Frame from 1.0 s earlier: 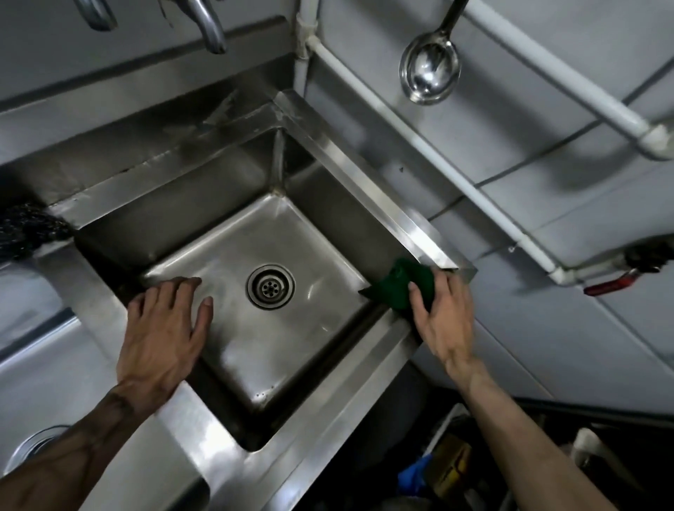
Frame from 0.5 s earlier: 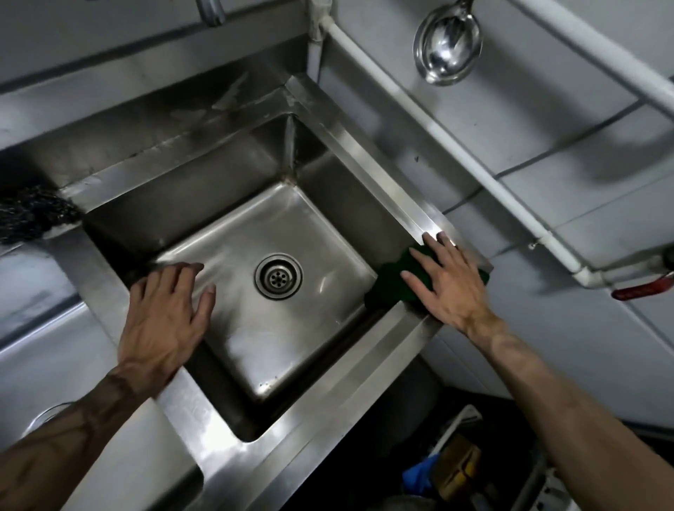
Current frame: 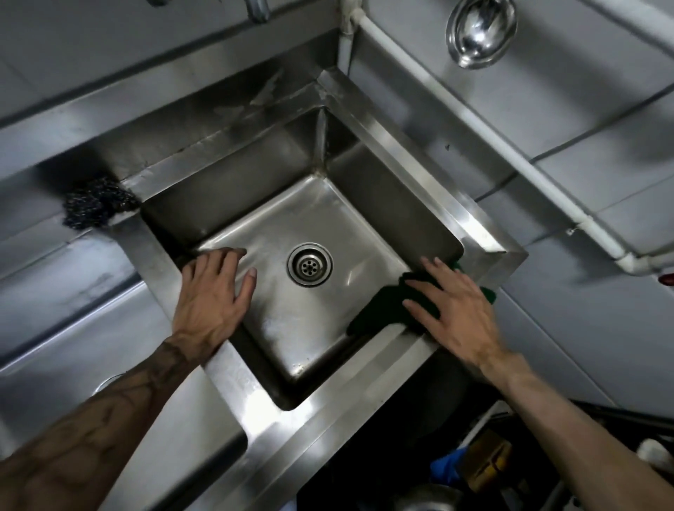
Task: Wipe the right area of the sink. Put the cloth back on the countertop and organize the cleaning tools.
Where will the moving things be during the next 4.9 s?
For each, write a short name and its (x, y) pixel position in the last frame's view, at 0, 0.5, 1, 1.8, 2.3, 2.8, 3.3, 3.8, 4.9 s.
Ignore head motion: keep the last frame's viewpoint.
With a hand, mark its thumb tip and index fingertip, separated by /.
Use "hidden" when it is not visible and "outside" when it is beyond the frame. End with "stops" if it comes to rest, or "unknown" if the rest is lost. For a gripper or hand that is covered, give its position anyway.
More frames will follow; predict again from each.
green cloth: (411, 303) (291, 427) (212, 353) (266, 433) outside outside outside hidden outside
left hand: (250, 272)/(241, 257) (226, 353)/(227, 327) (156, 315)/(166, 293) (200, 400)/(200, 351) outside/(87, 509) outside outside unknown
right hand: (408, 301)/(407, 283) (253, 446)/(275, 400) (182, 369)/(191, 327) (262, 476)/(264, 441) outside outside outside unknown

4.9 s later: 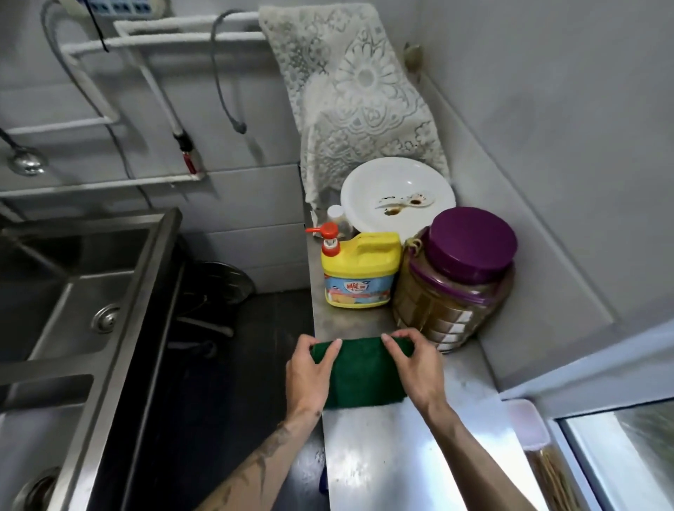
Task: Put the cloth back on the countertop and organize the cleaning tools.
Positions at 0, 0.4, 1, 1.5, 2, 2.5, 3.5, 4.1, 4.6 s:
steel wool scrubber: outside outside outside outside outside outside outside (162, 395) (454, 428)
silver scouring pad: outside outside outside outside outside outside outside (5, 477) (366, 437)
left hand: (336, 341)/(323, 354) (342, 377)/(339, 352) (268, 381)/(258, 343) outside outside outside outside outside (348, 465)/(357, 454)
right hand: (385, 336)/(390, 337) (375, 378)/(376, 353) (334, 362)/(339, 335) outside outside outside outside (128, 450)/(120, 414) (451, 464)/(454, 432)

